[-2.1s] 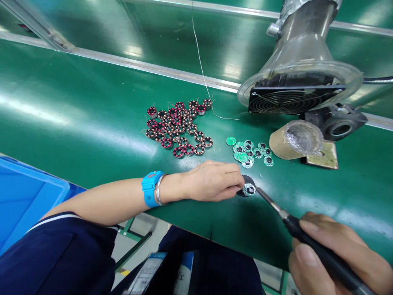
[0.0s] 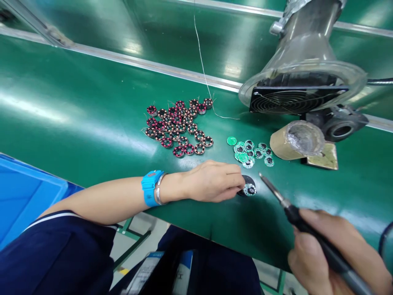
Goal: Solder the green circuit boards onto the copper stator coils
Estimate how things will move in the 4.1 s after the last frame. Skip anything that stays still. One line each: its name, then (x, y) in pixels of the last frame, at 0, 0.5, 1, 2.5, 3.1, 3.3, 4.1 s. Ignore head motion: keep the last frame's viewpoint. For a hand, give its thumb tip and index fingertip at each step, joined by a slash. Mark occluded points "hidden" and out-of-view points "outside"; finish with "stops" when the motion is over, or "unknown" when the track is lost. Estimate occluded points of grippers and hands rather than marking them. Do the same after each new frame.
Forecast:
soldering iron: (316, 239) (282, 208) (273, 222) (325, 227) (290, 212) (282, 213) (274, 225)
left hand: (238, 187)/(239, 187) (244, 193)/(242, 192) (240, 190)/(238, 190) (235, 190)/(236, 192) (247, 201)/(250, 187) (244, 198)/(249, 184) (236, 189)/(237, 190)
right hand: (291, 227)/(296, 209) (255, 187)/(256, 177) (255, 198)/(248, 190) (307, 225)/(305, 206) (256, 190)/(265, 183) (252, 190)/(257, 182) (256, 198)/(247, 192)

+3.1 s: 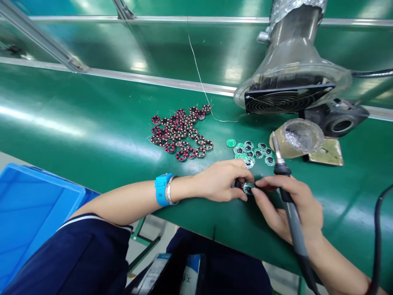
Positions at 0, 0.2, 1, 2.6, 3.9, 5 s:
soldering iron: (290, 209) (282, 211) (274, 223) (354, 200) (278, 209) (281, 208)
left hand: (249, 201)/(251, 187) (245, 198)/(249, 184) (237, 189)/(238, 190) (236, 189)/(237, 191) (230, 187)/(235, 190) (238, 192)/(244, 187)
right hand: (256, 189)/(263, 182) (252, 190)/(256, 181) (257, 197)/(246, 191) (314, 179)/(332, 159) (252, 193)/(255, 181) (252, 195)/(254, 181)

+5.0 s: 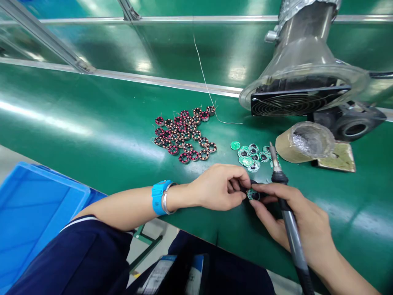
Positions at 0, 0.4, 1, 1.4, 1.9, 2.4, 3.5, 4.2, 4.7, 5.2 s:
soldering iron: (289, 217) (296, 219) (294, 216) (288, 216) (290, 220) (290, 219) (310, 212) (280, 214) (293, 216) (306, 229)
stator coil with green circuit board: (252, 194) (257, 196) (256, 195) (252, 196) (253, 221) (242, 216) stops
copper stator coil: hidden hidden hidden hidden (211, 148) (213, 150) (254, 192) stops
round green circuit board: hidden hidden hidden hidden hidden hidden (245, 161) (252, 173) (258, 184) (261, 193)
left hand: (242, 197)/(248, 193) (248, 198)/(253, 189) (248, 198)/(252, 191) (250, 203)/(255, 197) (252, 227)/(245, 220) (214, 152)/(218, 142) (237, 180)/(250, 193) (248, 167)/(253, 162) (253, 186)/(255, 165) (259, 198)/(254, 171)
right hand: (257, 201)/(260, 187) (262, 206)/(269, 192) (257, 204)/(267, 191) (258, 200)/(261, 189) (269, 202)/(263, 190) (268, 204)/(263, 193) (280, 193)/(286, 184) (257, 196)/(257, 188) (263, 194)/(269, 194) (270, 204)/(278, 215)

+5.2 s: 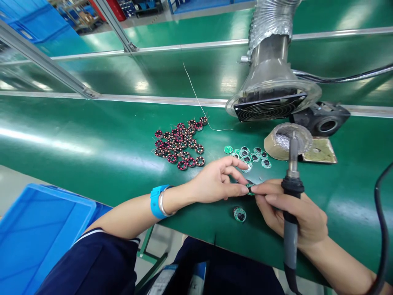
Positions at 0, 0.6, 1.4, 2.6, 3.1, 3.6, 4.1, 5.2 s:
soldering iron: (291, 215) (286, 209) (279, 210) (313, 218) (301, 229) (301, 229) (286, 210) (301, 218)
left hand: (250, 193)/(245, 170) (235, 191)/(251, 170) (239, 187)/(244, 193) (239, 189)/(240, 194) (240, 189)/(241, 193) (241, 190)/(241, 193) (240, 190)/(240, 193) (238, 194)/(240, 195)
right hand: (261, 198)/(266, 204) (256, 193)/(262, 181) (253, 197)/(251, 185) (292, 210)/(290, 186) (290, 222)/(278, 216) (290, 218)/(280, 216) (264, 195)/(258, 182) (282, 208)/(275, 188)

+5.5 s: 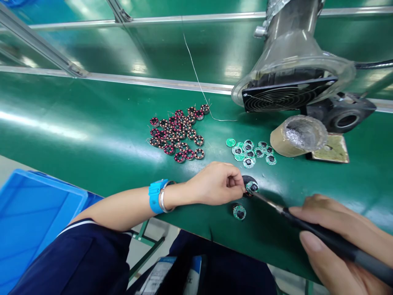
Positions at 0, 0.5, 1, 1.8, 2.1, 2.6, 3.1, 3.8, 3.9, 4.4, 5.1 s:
soldering iron: (319, 233) (317, 232) (325, 230) (287, 212) (287, 214) (285, 219) (319, 235) (319, 234) (320, 234) (312, 222) (293, 216)
copper stator coil: (248, 191) (248, 191) (248, 191) (243, 184) (247, 188) stops
left hand: (240, 191)/(241, 192) (240, 191)/(240, 193) (240, 191)/(240, 194) (245, 198)/(250, 185) (247, 194)/(243, 192) (238, 191)/(240, 192) (238, 193)/(240, 193) (237, 192)/(239, 194) (238, 192)/(239, 193) (237, 192)/(239, 193) (241, 193)/(242, 193)
right hand: (303, 223)/(292, 216) (300, 223)/(288, 217) (315, 227)/(307, 215) (256, 191)/(258, 180) (256, 192)/(257, 184) (262, 196)/(256, 185) (306, 229)/(293, 217) (302, 225)/(293, 216) (303, 226)/(294, 214) (276, 201)/(277, 185) (259, 196)/(259, 182)

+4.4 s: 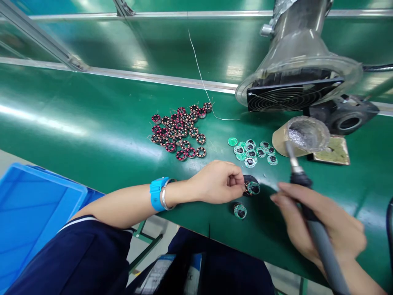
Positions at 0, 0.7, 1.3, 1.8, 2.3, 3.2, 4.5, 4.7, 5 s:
soldering iron: (313, 221) (294, 216) (300, 210) (290, 208) (296, 208) (292, 208) stops
stator coil with green circuit board: (240, 211) (240, 211) (240, 211) (240, 211) (240, 211) (243, 217) (202, 186) stops
round green circuit board: (254, 188) (259, 191) (261, 189) (253, 188) (254, 189) hidden hidden hidden hidden
copper stator coil: hidden hidden (201, 152) (201, 152) (201, 152) (201, 152) (226, 158) (228, 163) (232, 166)
left hand: (238, 191)/(240, 192) (242, 192)/(243, 192) (248, 189)/(250, 190) (241, 189)/(247, 184) (244, 209)/(250, 198) (237, 229)/(249, 213) (221, 163)/(235, 156) (233, 177)/(231, 158) (239, 177)/(240, 167)
right hand: (277, 200)/(280, 185) (260, 195)/(261, 182) (263, 195)/(268, 182) (253, 194)/(260, 179) (263, 196)/(263, 177) (269, 194)/(265, 177) stops

